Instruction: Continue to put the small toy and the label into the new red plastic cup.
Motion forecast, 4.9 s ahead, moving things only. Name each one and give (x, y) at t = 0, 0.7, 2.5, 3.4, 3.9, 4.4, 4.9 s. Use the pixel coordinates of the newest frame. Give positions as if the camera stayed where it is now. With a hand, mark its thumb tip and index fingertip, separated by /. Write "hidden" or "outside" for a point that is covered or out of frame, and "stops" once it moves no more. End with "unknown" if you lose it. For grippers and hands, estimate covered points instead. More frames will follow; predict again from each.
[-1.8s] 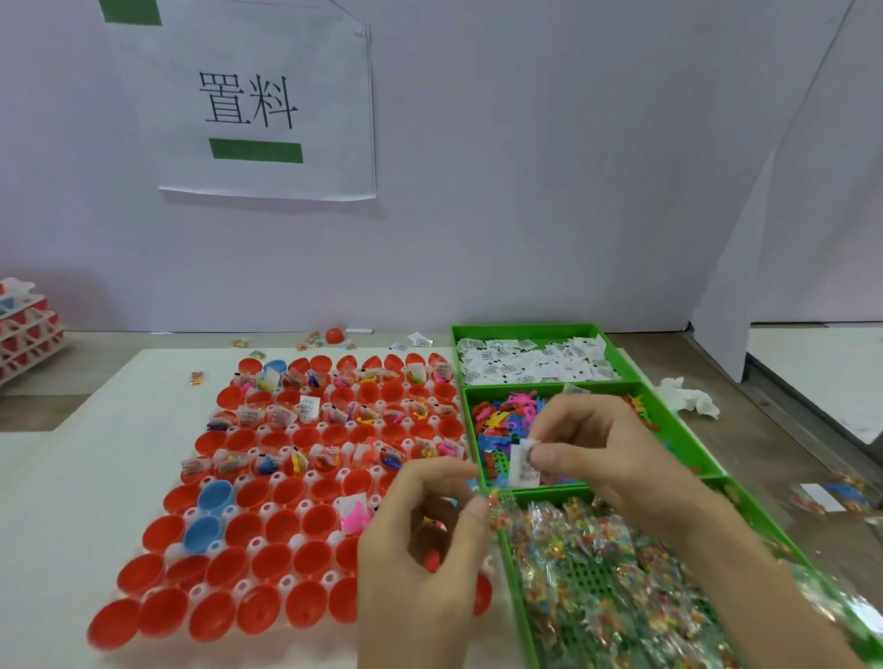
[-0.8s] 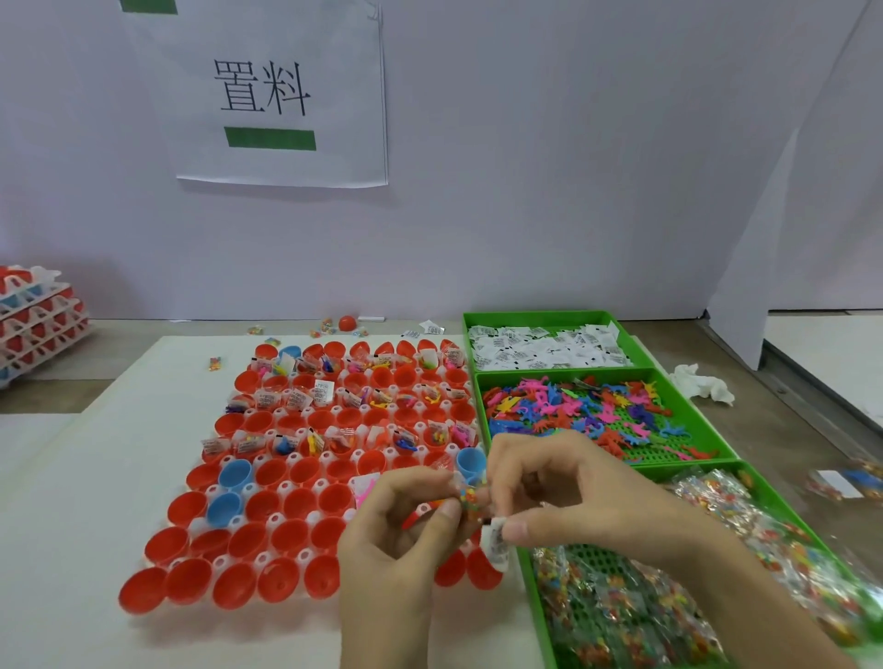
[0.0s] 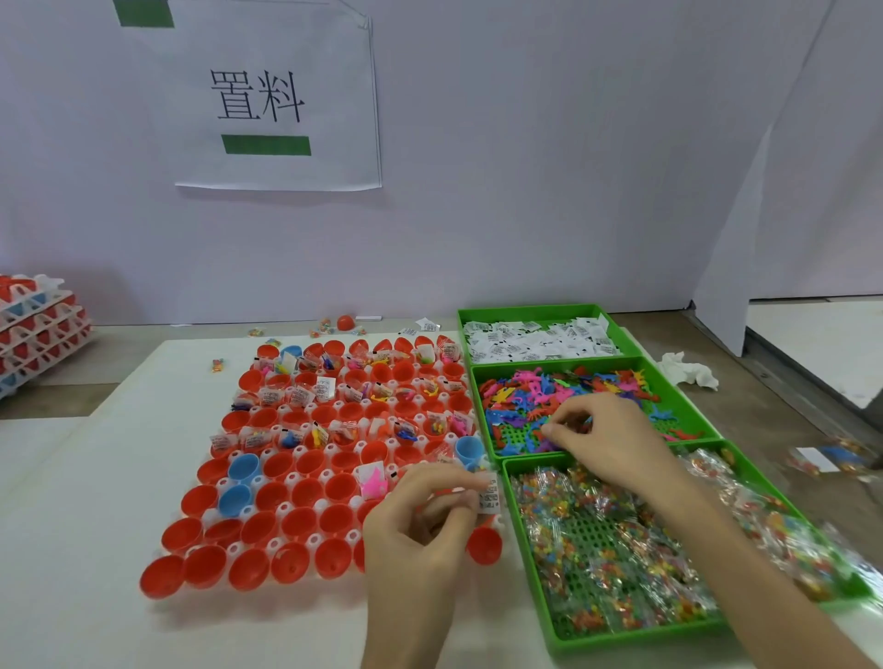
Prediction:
white printed label: (487, 494) (474, 485) hidden hidden hidden (336, 471) (336, 471)
small purple toy: hidden (494, 460) hidden hidden hidden (338, 485) (338, 485)
left hand: (467, 497)/(494, 490) (464, 490)/(480, 467) unknown
right hand: (539, 424)/(543, 435) (498, 455)/(492, 444) unknown

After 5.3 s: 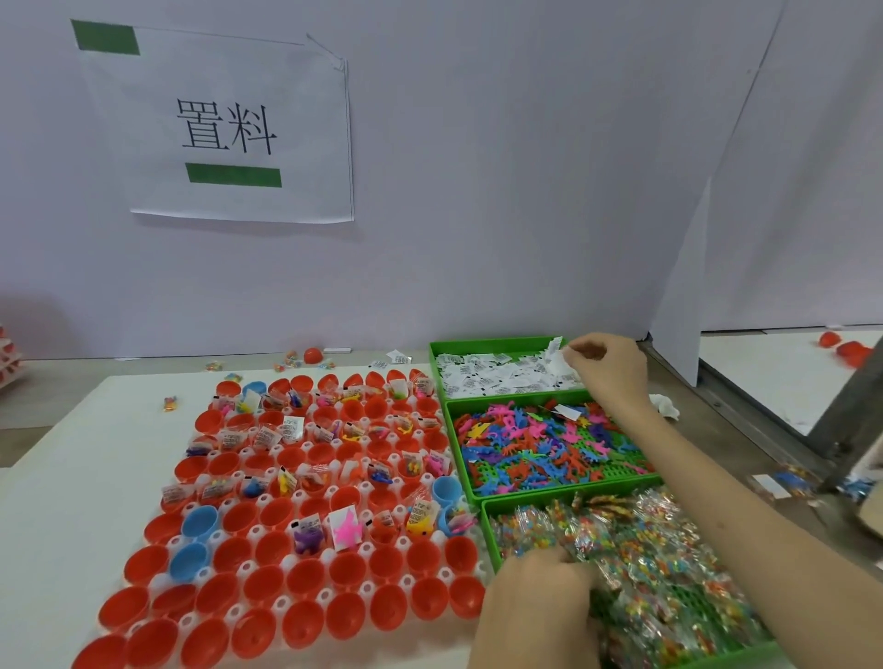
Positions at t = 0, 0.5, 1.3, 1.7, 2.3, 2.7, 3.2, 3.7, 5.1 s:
white printed label: (557, 356) (561, 400) (513, 440) (490, 490) (526, 511) (524, 504) (502, 490) (486, 495) (469, 483)
small yellow toy: hidden hidden hidden hidden hidden (478, 428) (497, 420) (505, 499) (468, 471)
left hand: (575, 588)/(590, 561) (582, 577)/(612, 559) (487, 498)/(486, 499) (496, 499)/(504, 498) (521, 511)/(506, 490) (514, 501)/(526, 491) (491, 488)/(503, 475) (490, 488)/(502, 478) (468, 477)/(483, 484)
right hand: (567, 348)/(565, 350) (558, 398)/(561, 393) (520, 444)/(521, 440) (511, 493)/(497, 500) (535, 484)/(513, 503) (469, 419)/(484, 423) (498, 413)/(507, 415) (506, 493)/(510, 484) (473, 488)/(470, 470)

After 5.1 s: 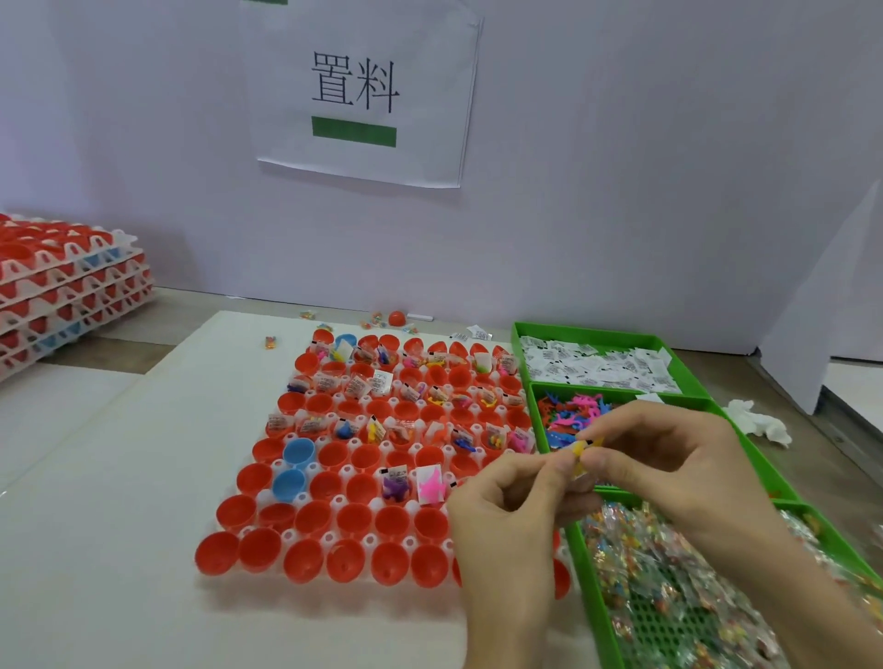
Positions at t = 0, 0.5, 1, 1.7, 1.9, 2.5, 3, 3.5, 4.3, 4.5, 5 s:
white printed label: (579, 462) hidden hidden (361, 474) stops
small yellow toy: (579, 450) hidden hidden (361, 485) stops
white printed label: hidden hidden hidden hidden hidden hidden hidden (660, 417) (594, 476) (593, 466) (612, 488)
clear packet of colorful beads: hidden hidden hidden hidden hidden hidden hidden (608, 476) (571, 463) hidden hidden

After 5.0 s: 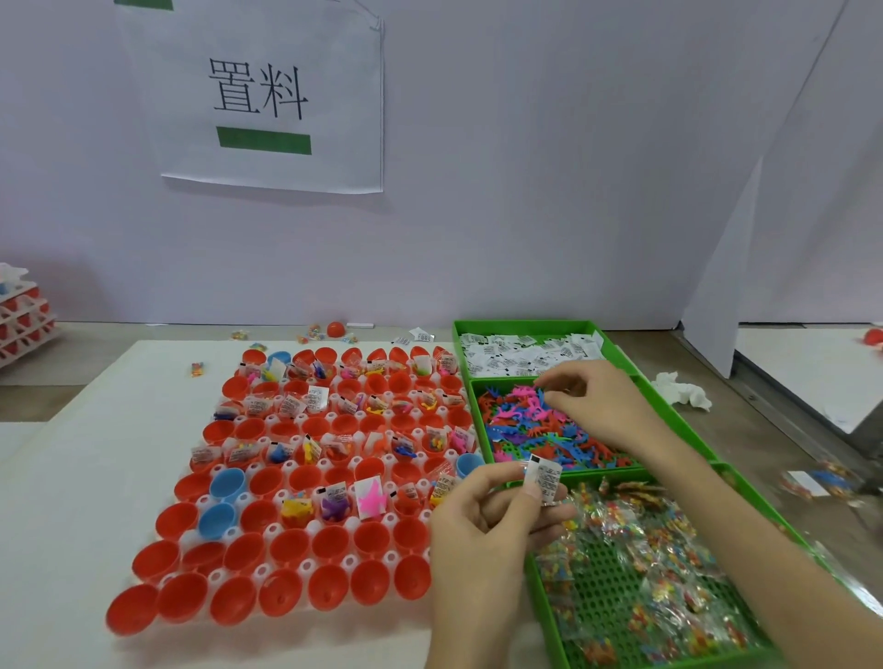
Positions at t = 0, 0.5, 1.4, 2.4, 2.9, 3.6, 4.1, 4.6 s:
white printed label: (542, 477) (541, 478) (545, 482) (603, 526) (619, 539) (653, 568) (649, 561) (561, 487)
left hand: (536, 479)/(539, 468) (533, 482)/(534, 467) (543, 479)/(549, 469) (594, 520)/(609, 520) (604, 535)/(625, 534) (636, 563)/(659, 541) (639, 560)/(670, 558) (556, 487)/(564, 474)
right hand: (540, 393)/(528, 382) (532, 407)/(535, 404) (567, 399)/(564, 391) (519, 445)/(515, 430) (511, 440)/(510, 417) (567, 447)/(573, 413) (520, 458)/(515, 445) (558, 413)/(561, 386)

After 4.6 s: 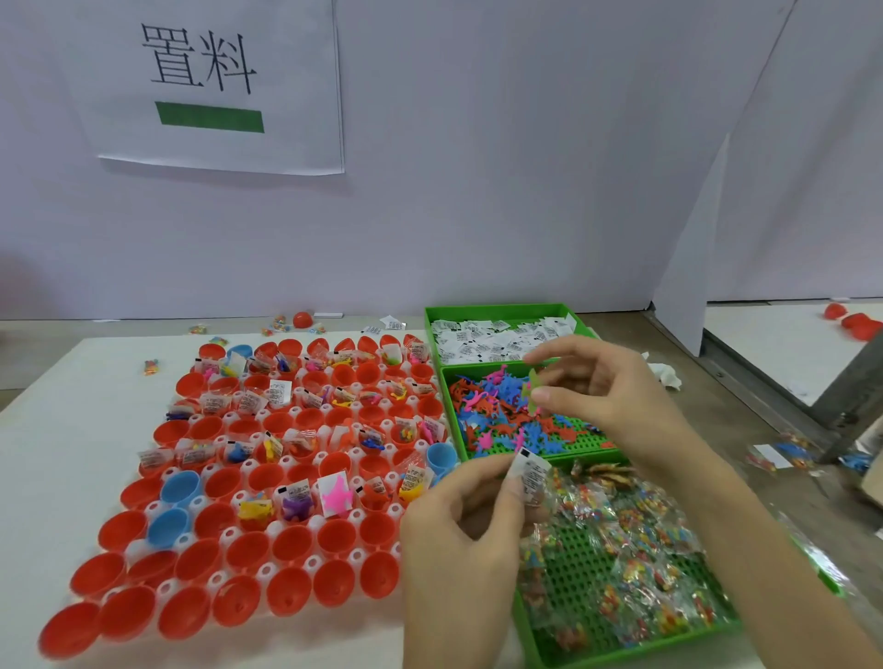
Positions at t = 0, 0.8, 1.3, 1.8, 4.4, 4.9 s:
white printed label: (528, 475) (503, 463) (496, 462) hidden (219, 507) (219, 507)
small green toy: (533, 390) (516, 477) (509, 465) hidden (210, 517) (210, 517)
left hand: (524, 474)/(531, 460) (505, 471)/(523, 451) (503, 477)/(516, 454) unknown
right hand: (526, 398)/(529, 370) (506, 452)/(508, 444) (505, 469)/(499, 459) unknown

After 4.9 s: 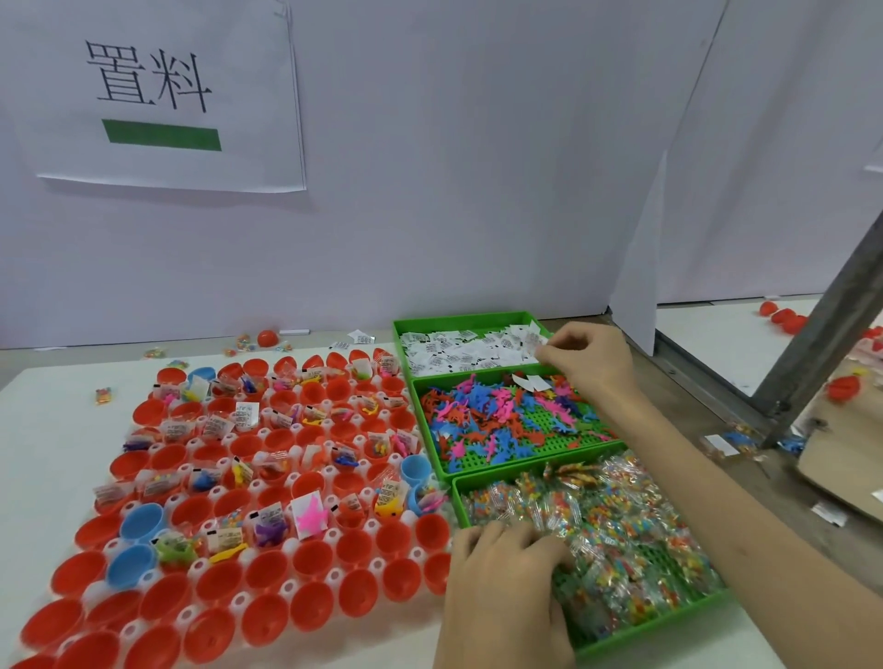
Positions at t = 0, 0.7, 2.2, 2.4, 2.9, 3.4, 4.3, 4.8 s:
white printed label: (535, 346) (597, 363) (495, 500) (485, 490) (472, 490) (487, 491) (482, 495) (441, 475)
small red toy: hidden hidden hidden hidden hidden hidden (481, 397) (470, 450)
left hand: outside/(606, 617) (565, 565)/(602, 535) (483, 493)/(502, 492) (477, 486)/(483, 486) (464, 490)/(472, 496) (490, 486)/(492, 463) (479, 484)/(478, 466) (438, 464)/(426, 450)
right hand: (536, 353)/(542, 357) (578, 373)/(591, 362) (484, 528)/(507, 496) (467, 504)/(492, 481) (470, 499)/(483, 480) (488, 498)/(493, 469) (478, 394)/(478, 394) (464, 438)/(467, 426)

